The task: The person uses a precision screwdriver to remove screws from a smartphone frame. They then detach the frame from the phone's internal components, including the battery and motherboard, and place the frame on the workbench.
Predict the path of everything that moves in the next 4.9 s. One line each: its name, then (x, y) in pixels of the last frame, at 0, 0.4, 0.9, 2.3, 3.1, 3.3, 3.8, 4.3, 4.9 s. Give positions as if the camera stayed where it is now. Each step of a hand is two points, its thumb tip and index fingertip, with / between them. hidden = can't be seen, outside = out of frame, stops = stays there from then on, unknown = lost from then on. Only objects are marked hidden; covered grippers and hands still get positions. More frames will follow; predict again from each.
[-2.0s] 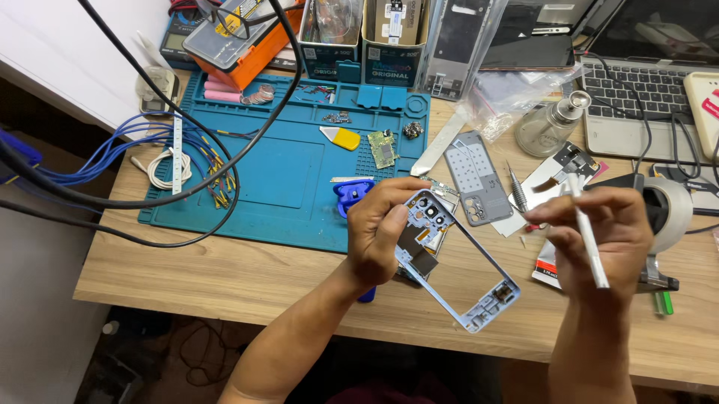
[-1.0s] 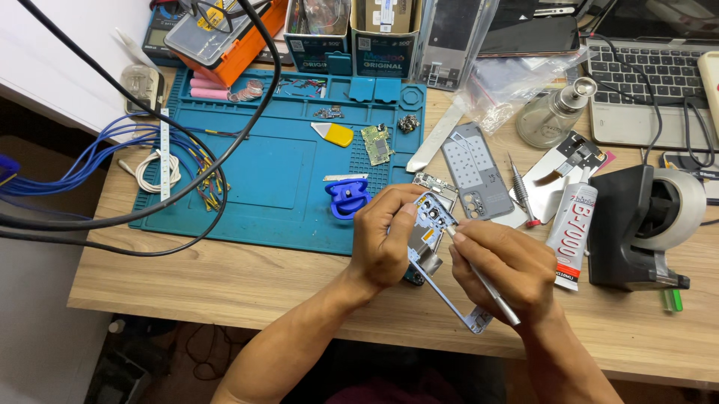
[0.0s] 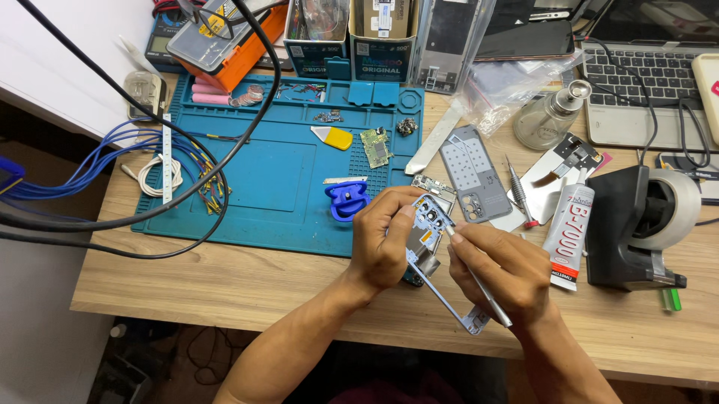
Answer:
light blue smartphone frame: (449, 265) (451, 265) (452, 268) (462, 289) (454, 272) (462, 264) (468, 281) (479, 285) (488, 266)
silver pen-shaped precision tool: (483, 286) (509, 262) (517, 255) (515, 230) (515, 238) (524, 250) (514, 318) (519, 334) (522, 306)
left hand: (406, 209)/(427, 216) (409, 214)/(430, 217) (408, 218)/(431, 218) (409, 224)/(434, 225) (403, 224)/(433, 220) (421, 230)/(443, 218) (434, 276)/(446, 270) (446, 295)/(456, 264) (463, 274)/(458, 258)
right hand: (459, 250)/(450, 250) (468, 244)/(470, 240) (476, 246)/(479, 238) (503, 236)/(489, 234) (483, 249)/(479, 225) (476, 261)/(485, 249) (489, 313)/(481, 308) (484, 317)/(484, 322) (497, 322)/(492, 292)

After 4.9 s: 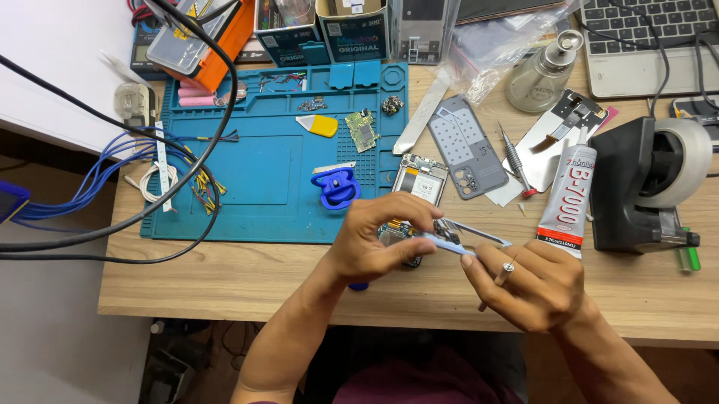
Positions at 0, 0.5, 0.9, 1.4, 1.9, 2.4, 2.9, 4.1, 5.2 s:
light blue smartphone frame: (463, 242) (481, 247) (478, 245) (467, 219) (470, 220) (470, 221) (470, 221) (459, 224) (441, 249)
silver pen-shaped precision tool: (500, 281) (553, 318) (547, 284) (539, 261) (539, 258) (537, 261) (540, 262) (535, 297) (497, 254)
left hand: (437, 253)/(431, 237) (442, 248)/(437, 234) (442, 247)/(439, 232) (439, 241)/(431, 228) (441, 243)/(430, 231) (440, 243)/(429, 231) (441, 244)/(430, 232) (425, 235)/(417, 219) (419, 199)/(411, 197)
right hand: (474, 299)/(470, 268) (520, 300)/(503, 251) (501, 274)/(501, 257) (493, 252)/(493, 240) (491, 251)/(491, 238) (489, 254)/(488, 244) (491, 255)/(490, 242) (491, 281)/(491, 272) (458, 241)/(457, 237)

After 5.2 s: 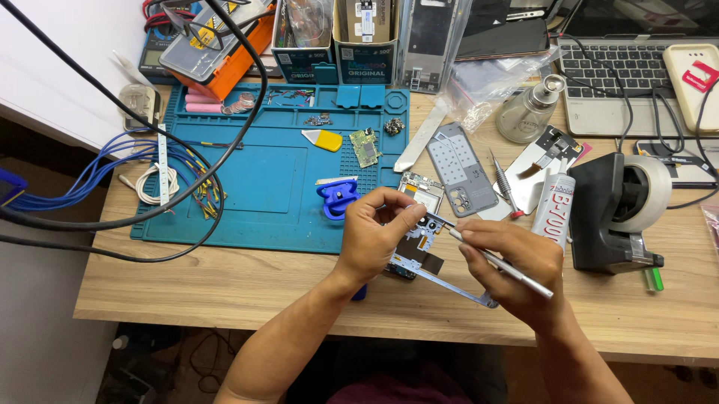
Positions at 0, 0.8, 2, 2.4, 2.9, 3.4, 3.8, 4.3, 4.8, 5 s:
silver pen-shaped precision tool: (499, 263) (507, 258) (503, 255) (505, 253) (510, 237) (498, 246) (500, 238) (498, 238) (496, 243) (496, 250)
left hand: (424, 212)/(416, 210) (427, 215)/(420, 216) (425, 215)/(417, 216) (428, 217)/(421, 219) (430, 218)/(420, 219) (430, 217)/(421, 219) (431, 218)/(421, 220) stops
right hand: (463, 250)/(462, 246) (464, 249)/(466, 251) (455, 240)/(466, 246) (458, 242)/(468, 245) (462, 238)/(471, 236) (450, 233)/(465, 236) (451, 232)/(466, 234) (453, 239)/(468, 238) stops

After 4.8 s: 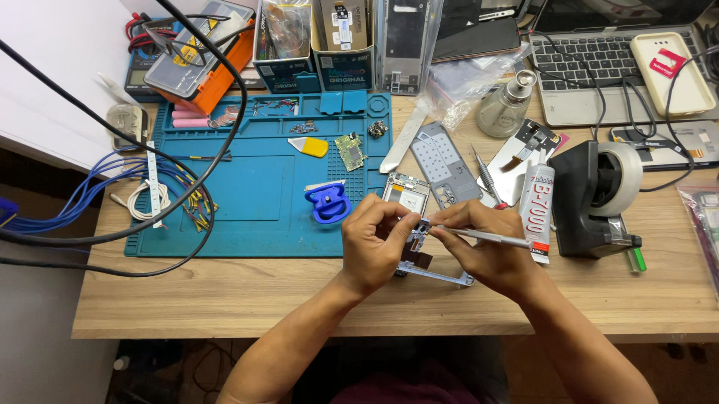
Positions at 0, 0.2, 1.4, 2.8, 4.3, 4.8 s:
light blue smartphone frame: (434, 252) (433, 252) (441, 257) (440, 254) (447, 257) (449, 254)
silver pen-shaped precision tool: (479, 235) (479, 242) (492, 233) (481, 268) (500, 230) (493, 256)
right hand: (436, 235)/(450, 235) (434, 237)/(447, 240) (443, 237)/(458, 233) (435, 241)/(447, 252) (451, 233)/(466, 231) (449, 239)/(460, 246)

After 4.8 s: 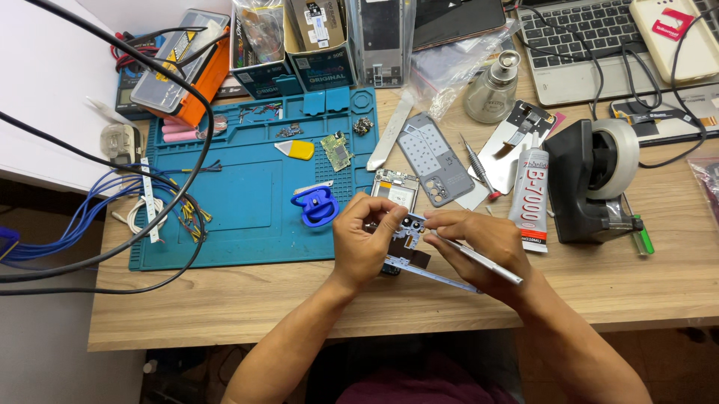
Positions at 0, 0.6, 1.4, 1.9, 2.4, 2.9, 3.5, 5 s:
silver pen-shaped precision tool: (474, 255) (472, 252) (466, 258) (475, 252) (471, 257) (475, 222) (473, 253) (503, 243)
left hand: (405, 213)/(398, 216) (406, 214)/(397, 218) (410, 218)/(401, 223) (406, 215)/(398, 222) (407, 218)/(399, 223) (414, 223)/(406, 228) (404, 216)/(399, 222) (401, 214)/(419, 218)
right hand: (429, 240)/(440, 246) (428, 239)/(442, 244) (425, 239)/(435, 251) (432, 238)/(443, 246) (428, 241)/(439, 249) (435, 237)/(444, 234) (428, 240)/(439, 249) (444, 236)/(461, 239)

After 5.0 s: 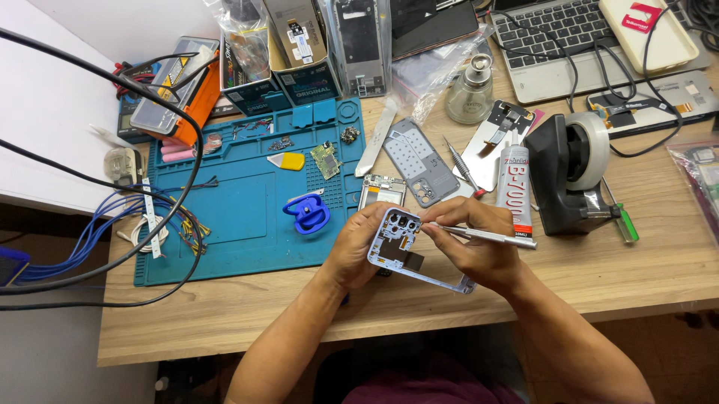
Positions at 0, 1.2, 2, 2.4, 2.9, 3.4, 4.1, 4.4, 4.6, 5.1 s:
light blue smartphone frame: (422, 254) (420, 251) (412, 251) (413, 251) (421, 253) (420, 251) (330, 200) (310, 204) (316, 207) (354, 208)
silver pen-shaped precision tool: (480, 233) (470, 245) (460, 262) (458, 260) (467, 230) (469, 234) (455, 180) (446, 203) (427, 208) (392, 213)
left hand: (387, 214)/(406, 217) (393, 211)/(394, 218) (392, 209)/(391, 226) (391, 210)/(389, 228) (395, 212)/(391, 230) (394, 212)/(391, 229) (274, 186)/(288, 211) (251, 191)/(270, 212) (254, 193)/(273, 210) (274, 200)/(295, 208)
right hand: (425, 230)/(440, 233) (418, 227)/(433, 236) (411, 236)/(421, 243) (411, 235)/(421, 241) (418, 228)/(432, 229) (416, 230)/(429, 233) (437, 216)/(451, 211) (428, 224)/(439, 214) (418, 227)/(432, 215) (436, 160)/(414, 158)

